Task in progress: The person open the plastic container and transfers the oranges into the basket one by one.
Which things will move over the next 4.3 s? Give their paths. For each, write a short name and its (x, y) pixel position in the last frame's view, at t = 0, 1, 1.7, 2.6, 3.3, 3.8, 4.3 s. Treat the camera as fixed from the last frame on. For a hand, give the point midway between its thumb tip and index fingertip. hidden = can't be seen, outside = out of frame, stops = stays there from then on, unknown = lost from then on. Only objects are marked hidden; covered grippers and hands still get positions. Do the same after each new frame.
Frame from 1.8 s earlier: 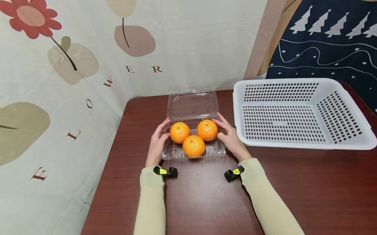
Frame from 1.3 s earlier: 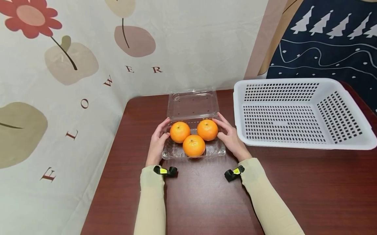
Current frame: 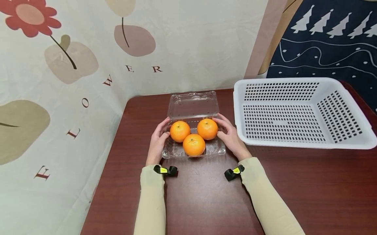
right hand: (210, 126) (210, 125) (207, 125) (204, 122) (196, 133) (192, 139) (189, 142)

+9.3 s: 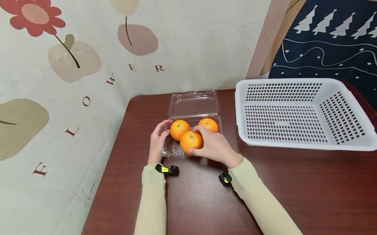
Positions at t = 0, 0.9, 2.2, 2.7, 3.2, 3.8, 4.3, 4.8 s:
orange: (191, 142) (193, 139) (198, 133) (200, 135) (209, 130) (225, 122) (234, 118) (240, 116)
right hand: (186, 141) (187, 137) (194, 133) (197, 135) (206, 131) (223, 123) (234, 119) (240, 116)

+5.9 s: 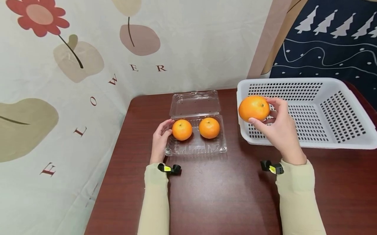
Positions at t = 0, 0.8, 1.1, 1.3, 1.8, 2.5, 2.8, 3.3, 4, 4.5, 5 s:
orange: (254, 110) (254, 106) (257, 104) (260, 104) (265, 100) (274, 93) (276, 91) (284, 87) (289, 90) (294, 94) (300, 99)
right hand: (254, 111) (254, 105) (257, 103) (259, 103) (264, 99) (272, 91) (274, 89) (284, 83) (290, 83) (295, 86) (301, 92)

